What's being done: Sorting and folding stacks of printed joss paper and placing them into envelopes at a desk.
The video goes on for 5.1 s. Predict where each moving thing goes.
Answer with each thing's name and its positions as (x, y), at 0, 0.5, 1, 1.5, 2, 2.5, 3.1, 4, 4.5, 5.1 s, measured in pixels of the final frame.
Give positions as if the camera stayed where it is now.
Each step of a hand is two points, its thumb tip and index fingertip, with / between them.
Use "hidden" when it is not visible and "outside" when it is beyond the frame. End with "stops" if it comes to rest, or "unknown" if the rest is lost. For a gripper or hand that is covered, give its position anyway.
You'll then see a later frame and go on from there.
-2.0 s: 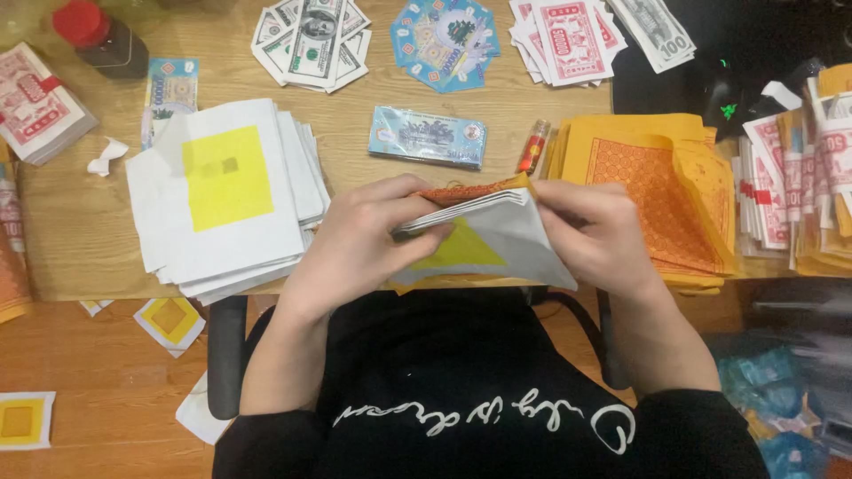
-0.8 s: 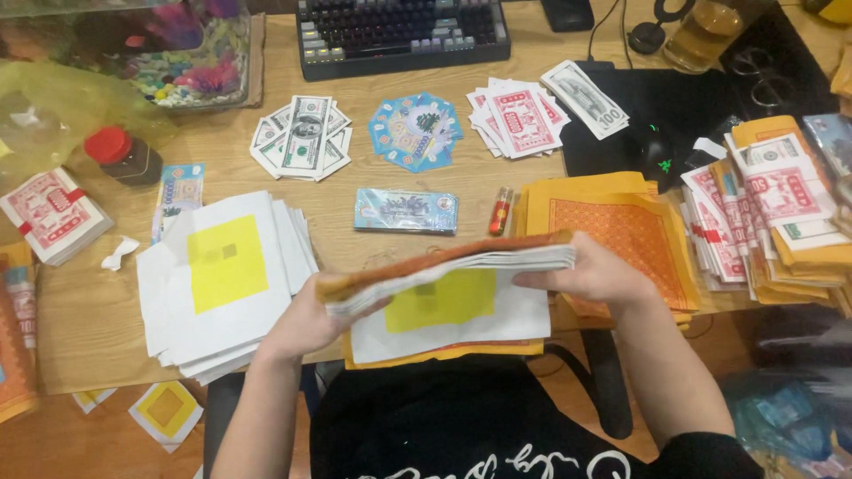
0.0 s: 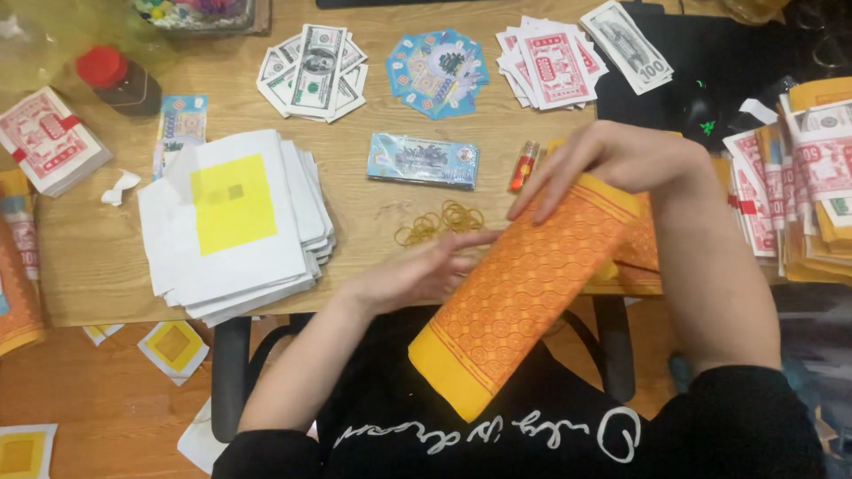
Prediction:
orange and white joss paper bundle: (530, 286) (465, 231) (446, 239) (444, 221) (336, 183) (351, 182) (373, 193) (432, 119) (505, 79) (544, 53)
blue joss banknote: (439, 72) (439, 72) (439, 72) (439, 72) (439, 72) (433, 66) (423, 33) (429, 127) (508, 79) (551, 62)
imitation hundred-dollar bill: (318, 68) (318, 68) (318, 68) (318, 68) (318, 68) (318, 68) (318, 68) (318, 68) (323, 51) (341, 22)
left hand: (454, 239)/(500, 235) (429, 201)/(456, 194) (436, 202)/(446, 208) (439, 210)/(448, 226) (331, 200)/(341, 189) (344, 194)/(357, 193) (363, 192)/(363, 177) (413, 139)/(398, 110) (315, 56)/(299, 65) (316, 5)/(312, 20)
right hand: (561, 211)/(538, 221) (481, 203)/(497, 143) (485, 202)/(481, 162) (462, 180)/(472, 136) (479, 55)/(474, 62) (460, 83)/(444, 68) (463, 48)/(422, 18) (438, 139)/(430, 127) (514, 86)/(503, 73) (549, 74)/(538, 44)

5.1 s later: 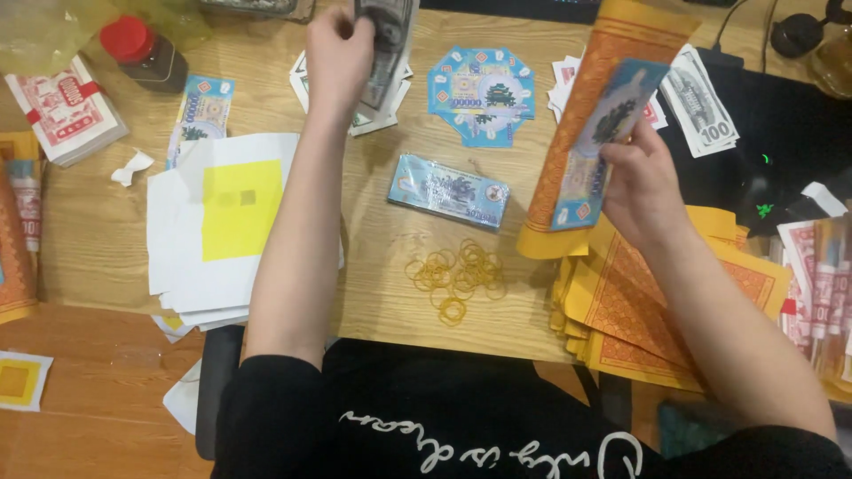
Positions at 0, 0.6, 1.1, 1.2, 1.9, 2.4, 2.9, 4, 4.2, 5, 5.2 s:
orange and white joss paper bundle: (602, 126) (610, 140) (525, 157) (489, 158) (450, 178) (478, 197) (478, 215) (473, 240) (499, 242) (483, 253) (364, 224)
blue joss banknote: (608, 144) (581, 200) (531, 173) (495, 173) (448, 185) (480, 200) (479, 213) (479, 238) (505, 255) (480, 261) (353, 217)
imitation hundred-dollar bill: (386, 47) (580, 111) hidden hidden hidden hidden hidden hidden hidden hidden hidden
red and white joss banknote: (613, 108) (613, 108) (613, 108) (613, 108) (608, 100) (518, 193) (537, 220) (513, 254) (508, 281) (491, 282) (387, 248)
left hand: (362, 24)/(355, 41) (557, 170)/(582, 148) (512, 187)/(506, 152) (485, 183)/(477, 173) (447, 195)/(443, 176) (471, 200)/(472, 169) (471, 219)/(470, 183) (465, 250)/(454, 209) (486, 265)/(475, 218) (460, 273)/(448, 221) (359, 247)/(338, 201)
right hand: (602, 152)/(597, 114) (593, 172)/(592, 133) (522, 185)/(532, 132) (565, 132)/(558, 99) (577, 115)/(614, 79) (524, 218)/(493, 194) (527, 249)/(492, 224) (538, 275)/(539, 210) (537, 261)/(529, 219) (501, 275)/(518, 208) (503, 245)/(478, 185)

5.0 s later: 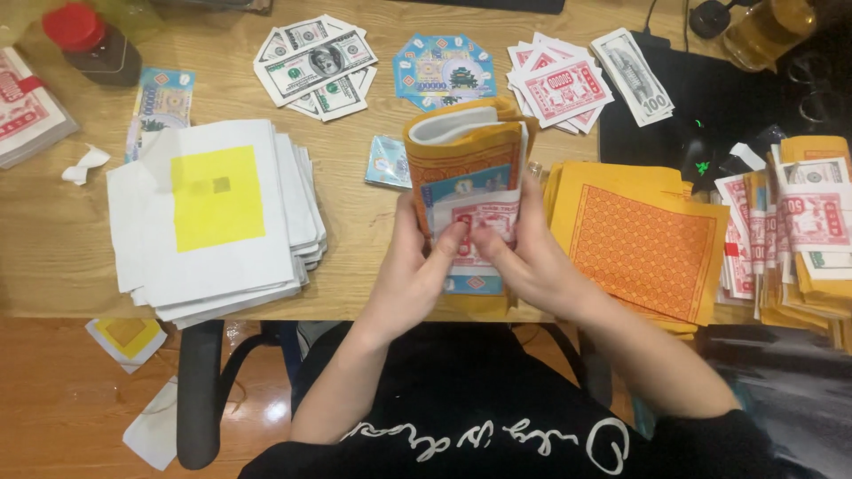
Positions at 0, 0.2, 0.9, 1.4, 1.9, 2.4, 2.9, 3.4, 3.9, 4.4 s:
orange and white joss paper bundle: (469, 206) (351, 189) (343, 213) (384, 222) (409, 243) (394, 258) (408, 200) (437, 186) (431, 157) (425, 144)
blue joss banknote: (469, 210) (340, 182) (325, 202) (369, 211) (385, 222) (368, 220) (397, 192) (443, 194) (421, 173) hidden
red and white joss banknote: (479, 233) (375, 212) (358, 222) (397, 233) (415, 249) (401, 268) (423, 216) (458, 219) (464, 188) hidden
yellow rubber band: hidden hidden hidden (443, 220) (446, 241) (443, 287) (501, 176) hidden hidden hidden
left hand: (449, 228)/(432, 181) (348, 211)/(323, 169) (325, 214)/(311, 189) (367, 221)/(354, 185) (386, 228)/(384, 190) (376, 241)/(387, 206) (389, 202)/(368, 159) (431, 207)/(397, 150) (460, 197)/(420, 193) (453, 169)/(450, 172)
right hand: (488, 223)/(498, 160) (488, 193)/(457, 145) (432, 237)/(434, 227) (450, 216)/(434, 190) (450, 237)/(424, 212) (466, 288)/(461, 297) (491, 191)/(464, 146) (451, 203)/(454, 161) (456, 171)/(465, 159) (464, 162)/(464, 157)

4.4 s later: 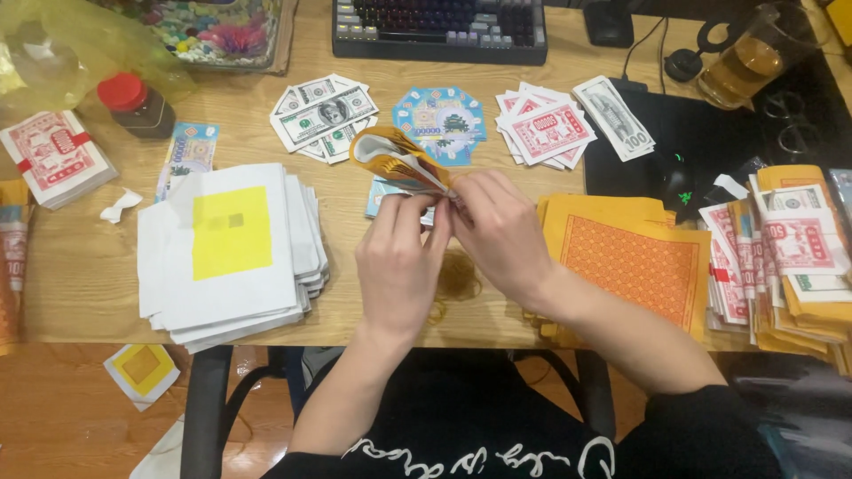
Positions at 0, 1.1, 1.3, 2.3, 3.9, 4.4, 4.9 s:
orange and white joss paper bundle: (415, 180) (440, 264) (462, 182) (400, 181) outside hidden hidden
blue joss banknote: hidden hidden (449, 216) (378, 193) hidden hidden hidden
red and white joss banknote: hidden (436, 221) (439, 227) (338, 232) hidden hidden hidden
yellow rubber band: hidden hidden (467, 202) (432, 188) hidden hidden hidden
left hand: (439, 200)/(435, 203) (282, 241)/(305, 253) (350, 216)/(362, 209) (389, 217)/(364, 159) (13, 241)/outside (181, 240)/(179, 224) (248, 251)/(252, 238)
right hand: (452, 195)/(450, 191) (464, 254)/(476, 235) (479, 200)/(496, 178) (472, 213)/(478, 231) (524, 228)/(502, 221) (593, 217)/(577, 214) (622, 346)/(592, 286)

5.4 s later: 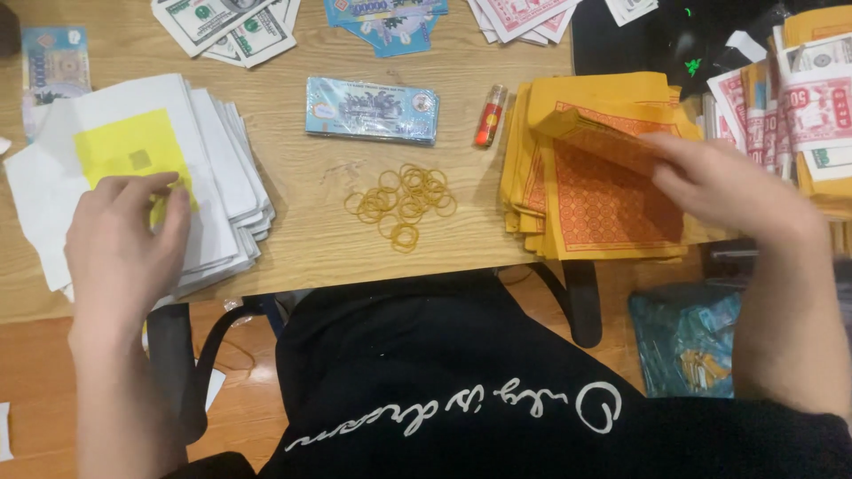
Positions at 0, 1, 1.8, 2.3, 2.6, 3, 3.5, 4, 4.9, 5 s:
orange patterned joss paper sheets: (606, 137) (420, 64) (386, 68) (418, 111) (434, 135) outside outside (385, 48) (489, 147) (474, 180)
white joss paper with yellow square: (133, 170) (134, 167) (313, 37) (367, 26) (379, 17) (388, 23) (400, 52) (405, 117) (496, 202) (491, 219)
left hand: (179, 195)/(174, 182) (208, 193)/(167, 184) (338, 99)/(333, 40) (407, 95)/(407, 52) (420, 73)/(395, 22) (319, 15)/(314, 2) (347, 46)/(340, 23) (334, 101)/(356, 73) (343, 173)/(408, 130) (418, 158)/(442, 139)
right hand: (654, 173)/(633, 141) (461, 40)/(449, 37) (410, 78)/outside (414, 31)/outside (429, 29)/outside (445, 22)/outside outside (482, 77)/(440, 60) (547, 80)/(518, 79) (523, 99)/(489, 106)

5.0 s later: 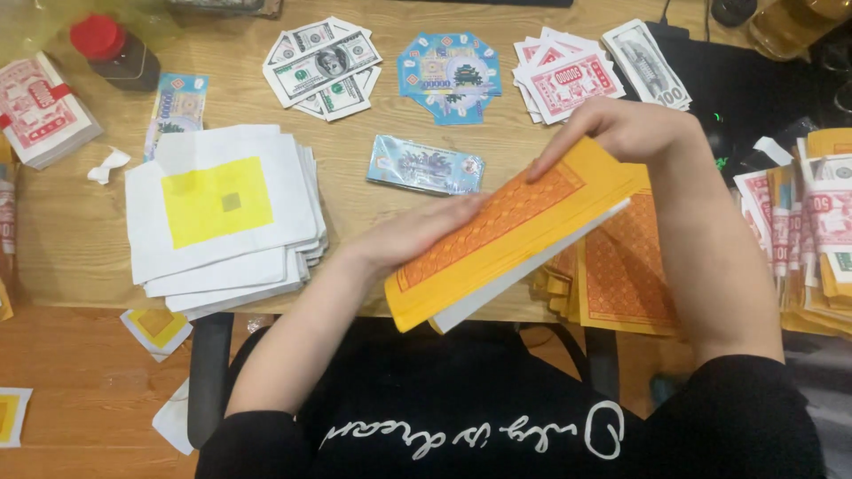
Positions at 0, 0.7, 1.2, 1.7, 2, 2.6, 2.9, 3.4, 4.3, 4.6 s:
orange patterned joss paper sheets: (516, 233) (428, 186) (349, 218) (358, 228) (367, 208) (383, 177) (422, 128) (484, 85) (490, 80) (478, 80)
white joss paper with yellow square: (526, 270) (470, 193) (384, 217) (392, 227) (403, 217) hidden hidden hidden hidden hidden
blue joss banknote: (450, 73) (450, 73) (436, 75) (431, 72) (381, 81) (377, 168) (416, 135) (482, 76) (487, 91) (482, 90)
imitation hundred-dollar bill: (325, 67) (325, 67) (325, 67) (325, 67) (325, 67) (325, 67) (325, 67) (338, 54) (457, 45) (448, 41)
left hand: (472, 208)/(491, 195) (437, 178)/(430, 168) (345, 214)/(351, 197) (356, 211)/(363, 199) (364, 187)/(371, 175) (371, 166)/(374, 147) (420, 137)/(409, 106) (343, 74)/(346, 40) (438, 65)/(447, 83) (441, 77)/(457, 94)
right hand: (564, 171)/(534, 173) (467, 199)/(457, 146) (466, 101)/(453, 73) (462, 63)/(448, 50) (424, 60)/(388, 49) (405, 175)/(379, 164) (437, 137)/(433, 96) (489, 80)/(475, 67) (497, 82)/(482, 64) (489, 82)/(476, 59)

